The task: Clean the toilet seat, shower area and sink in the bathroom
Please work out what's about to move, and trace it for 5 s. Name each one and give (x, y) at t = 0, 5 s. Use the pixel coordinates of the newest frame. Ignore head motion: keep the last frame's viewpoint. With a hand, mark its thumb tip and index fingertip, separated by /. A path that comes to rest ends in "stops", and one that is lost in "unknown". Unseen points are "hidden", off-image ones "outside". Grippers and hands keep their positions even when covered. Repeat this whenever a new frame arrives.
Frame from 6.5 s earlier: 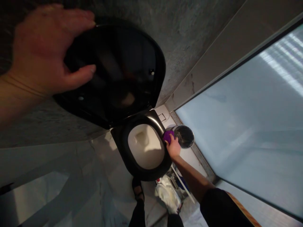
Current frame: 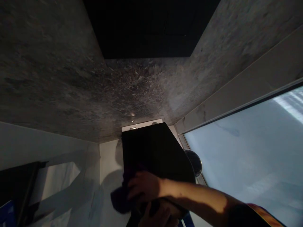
purple cleaning cloth: (125, 192) (171, 225)
black toilet lid: (155, 161) (154, 117)
left hand: (171, 221)/(176, 218) outside
right hand: (134, 205)/(127, 199) outside

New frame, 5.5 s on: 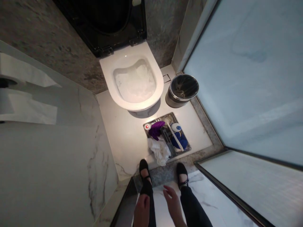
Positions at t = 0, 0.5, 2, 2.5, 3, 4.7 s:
right hand: (165, 189)/(165, 187) (186, 183)/(180, 183) unknown

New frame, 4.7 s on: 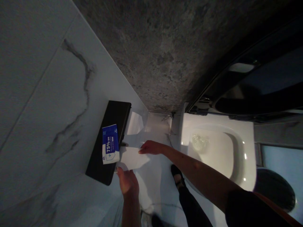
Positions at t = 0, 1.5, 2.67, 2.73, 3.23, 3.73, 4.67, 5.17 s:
blue and white wipes packet: (110, 144) (110, 144) (110, 144) (110, 144) (110, 144) (103, 136) (98, 144) (98, 144)
white toilet paper roll: (128, 158) (127, 158) (124, 160) (124, 160) (123, 161) (117, 157) (121, 157) (121, 157)
left hand: (117, 165)/(125, 164) (122, 171)/(127, 171) (126, 163)/(125, 157) (126, 164)/(124, 157) (127, 158)/(126, 154) (120, 152)/(108, 140) (133, 134)/(131, 134) (137, 125)/(140, 121)
right hand: (136, 154)/(146, 154) (132, 154)/(135, 154) (126, 144)/(128, 149) (124, 142)/(126, 146) (122, 158)/(128, 151) (115, 157)/(120, 149) (126, 119)/(132, 115) (127, 118)/(131, 115)

